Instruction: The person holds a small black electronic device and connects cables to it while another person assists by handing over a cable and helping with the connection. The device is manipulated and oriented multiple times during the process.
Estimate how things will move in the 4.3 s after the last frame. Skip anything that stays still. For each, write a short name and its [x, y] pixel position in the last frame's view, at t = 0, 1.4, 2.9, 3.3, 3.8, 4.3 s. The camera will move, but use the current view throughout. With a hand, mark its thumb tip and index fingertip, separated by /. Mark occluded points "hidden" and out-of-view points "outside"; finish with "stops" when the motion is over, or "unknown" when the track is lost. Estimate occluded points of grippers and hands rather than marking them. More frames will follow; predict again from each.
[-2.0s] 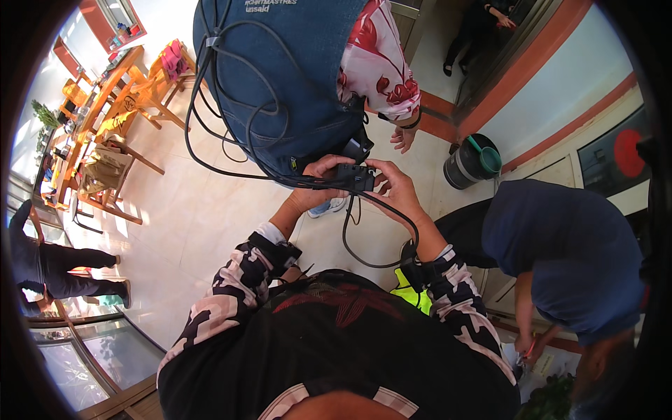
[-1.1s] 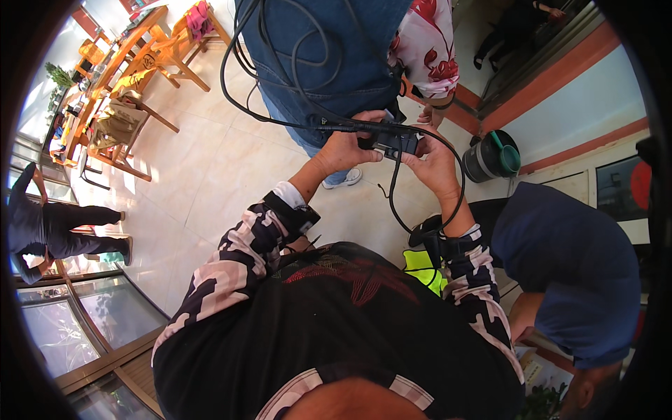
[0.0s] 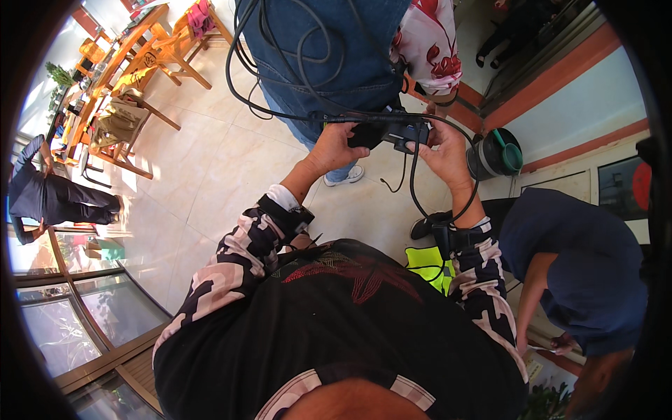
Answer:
left hand: [368, 153]/[368, 121] [357, 155]/[362, 141] [362, 158]/[375, 125] stops

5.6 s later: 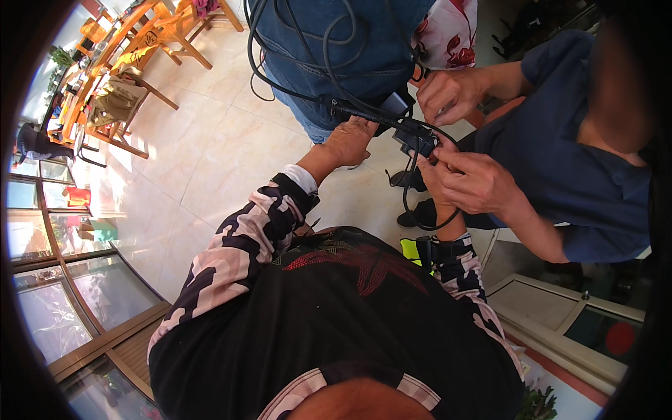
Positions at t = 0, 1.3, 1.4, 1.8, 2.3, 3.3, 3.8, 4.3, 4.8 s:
right hand: [415, 153]/[427, 136] [429, 158]/[424, 149] [429, 159]/[428, 151] [427, 157]/[427, 149] [425, 153]/[428, 146] [421, 156]/[426, 149] [421, 159]/[423, 153] [426, 157]/[423, 156] [428, 152]/[424, 153]

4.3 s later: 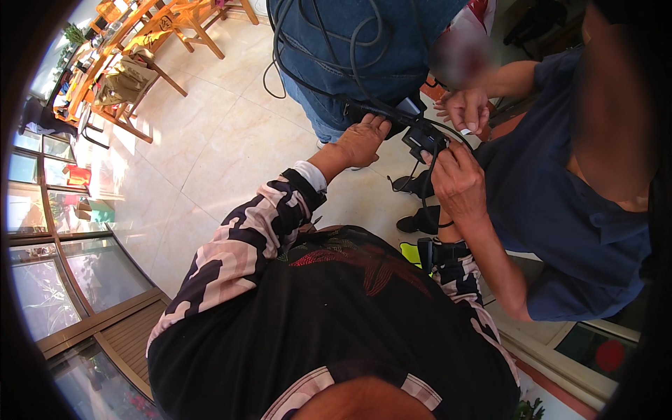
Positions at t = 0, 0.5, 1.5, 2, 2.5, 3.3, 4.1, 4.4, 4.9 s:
right hand: [436, 165]/[433, 163] [439, 159]/[434, 161] [459, 150]/[454, 154] [446, 153]/[450, 160] [447, 140]/[445, 156] [443, 138]/[429, 143] [420, 157]/[426, 154] stops

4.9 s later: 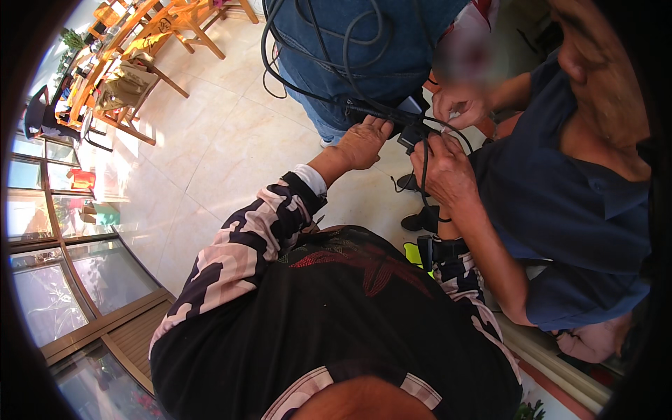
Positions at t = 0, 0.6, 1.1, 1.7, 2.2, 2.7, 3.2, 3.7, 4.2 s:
left hand: [375, 156]/[388, 124] [375, 156]/[389, 122] [391, 153]/[401, 117] [418, 148]/[419, 118] [418, 148]/[420, 118] [417, 149]/[420, 121] [416, 148]/[419, 118] [413, 145]/[421, 117] [417, 143]/[423, 113]
right hand: [421, 158]/[426, 155] [428, 150]/[443, 134] stops

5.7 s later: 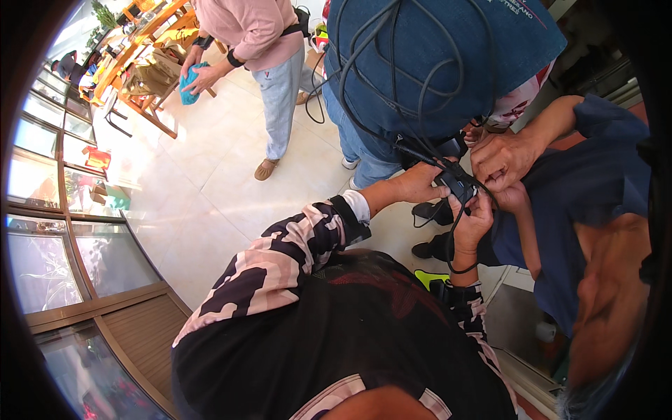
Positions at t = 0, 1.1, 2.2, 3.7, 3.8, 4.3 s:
small black electronic device with cables: [458, 183] [456, 181] [460, 179] [464, 181] [463, 181] [475, 179]
left hand: [445, 191]/[455, 160] [443, 189]/[453, 158] [451, 190]/[456, 165] [448, 189]/[457, 143] [449, 189]/[454, 142] [451, 189]/[471, 152]
right hand: [451, 193]/[471, 182] [448, 195]/[469, 179] [454, 193]/[481, 184] [487, 187]/[468, 184] [482, 185]/[462, 187] [490, 191]/[473, 184]

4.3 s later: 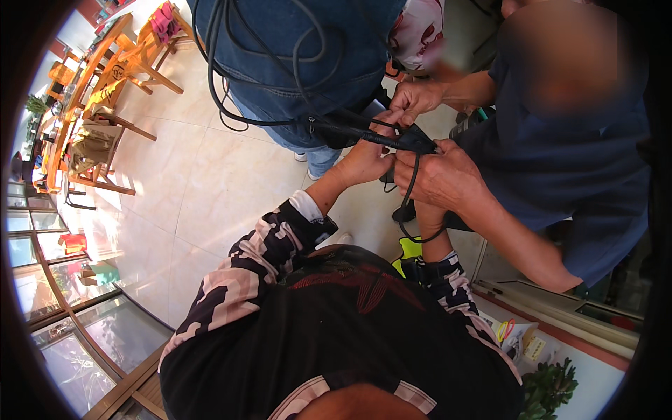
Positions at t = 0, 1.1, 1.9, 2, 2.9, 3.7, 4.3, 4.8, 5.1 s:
small black electronic device with cables: [415, 141] [453, 129] [461, 123] [462, 123] [455, 131] [429, 142] [414, 145] stops
left hand: [394, 158]/[403, 113] [361, 179]/[368, 147] [355, 181]/[362, 152] [354, 183]/[360, 154] [350, 194]/[355, 164] [359, 193]/[368, 166] [363, 189]/[371, 161] [376, 173]/[378, 142] [359, 157]/[366, 133]
right hand: [436, 149]/[413, 149] [476, 134]/[455, 134] [491, 151]/[486, 137] [492, 152]/[488, 137] [474, 131]/[450, 120] [433, 135]/[427, 144] [429, 134]/[413, 147] [429, 140]/[404, 145] [426, 140]/[403, 148]

